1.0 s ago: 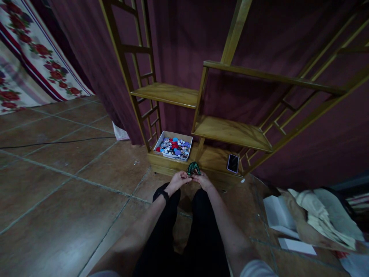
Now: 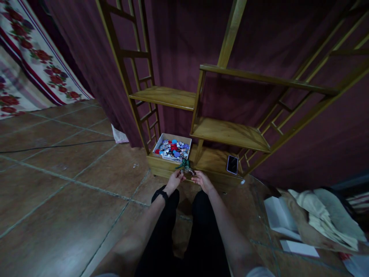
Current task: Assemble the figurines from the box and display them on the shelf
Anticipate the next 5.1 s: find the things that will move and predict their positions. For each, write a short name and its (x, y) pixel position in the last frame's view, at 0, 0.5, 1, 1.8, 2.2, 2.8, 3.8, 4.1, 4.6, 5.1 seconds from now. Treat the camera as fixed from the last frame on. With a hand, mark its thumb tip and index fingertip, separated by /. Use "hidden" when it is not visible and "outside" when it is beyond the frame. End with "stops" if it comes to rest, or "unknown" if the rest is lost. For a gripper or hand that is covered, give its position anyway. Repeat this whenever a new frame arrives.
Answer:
right hand: (197, 174)/(194, 172) (195, 174)/(194, 171) (194, 173)/(194, 171) (194, 172)/(192, 170) (193, 172)/(191, 172) (189, 176)/(187, 175) (192, 175)/(190, 172) (195, 173)/(194, 173) (194, 174)/(192, 172) (190, 175)/(190, 173)

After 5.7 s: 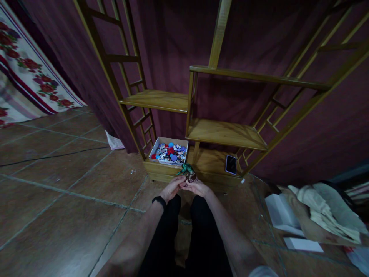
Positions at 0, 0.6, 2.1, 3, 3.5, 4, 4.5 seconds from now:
green dinosaur figurine: (188, 172) (183, 169) (197, 174) (196, 174) stops
left hand: (186, 179)/(188, 180) (183, 175)/(182, 173) (195, 184)/(194, 185) (195, 183)/(194, 186) (192, 184)/(191, 185) (192, 183)/(191, 184) (192, 182)/(190, 182)
right hand: (187, 183)/(183, 180) (189, 182)/(188, 176) (198, 182)/(198, 179) stops

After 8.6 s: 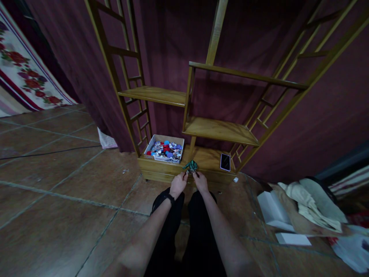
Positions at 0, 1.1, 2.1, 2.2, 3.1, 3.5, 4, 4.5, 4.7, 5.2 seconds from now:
green dinosaur figurine: (192, 167) (193, 167) (197, 170) (198, 171) (196, 178) (197, 178) (191, 172) (190, 166) (192, 167) (193, 167)
left hand: (188, 176)/(187, 176) (188, 176)/(188, 177) (192, 179)/(190, 178) (192, 180)/(190, 178) (186, 183)/(189, 179) (186, 183)/(189, 179) (184, 175)/(185, 176) (186, 175)/(185, 175) (188, 176)/(187, 178) (192, 176)/(189, 177)
right hand: (195, 173)/(193, 174) (195, 174)/(195, 175) (196, 174)/(194, 173) (196, 174)/(195, 173) (199, 182)/(199, 170) (198, 181)/(199, 169) (194, 178)/(195, 175) (194, 177)/(195, 175) (195, 176)/(196, 178) (196, 175)/(197, 178)

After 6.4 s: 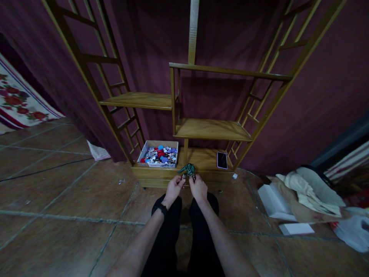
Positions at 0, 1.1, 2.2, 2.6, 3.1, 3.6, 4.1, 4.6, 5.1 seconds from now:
left hand: (186, 181)/(184, 182) (183, 179)/(184, 180) (185, 179)/(183, 180) (180, 175)/(184, 177) (180, 176)/(181, 173) (182, 178)/(182, 174) (183, 179)/(181, 177) stops

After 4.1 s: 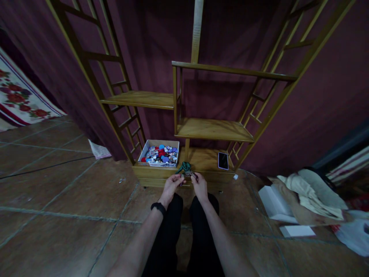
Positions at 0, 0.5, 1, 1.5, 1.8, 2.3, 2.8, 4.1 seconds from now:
right hand: (193, 177)/(193, 174) (193, 179)/(192, 174) (192, 178)/(191, 176) (189, 180)/(187, 176) (187, 181)/(185, 178) (194, 175)/(191, 174) unknown

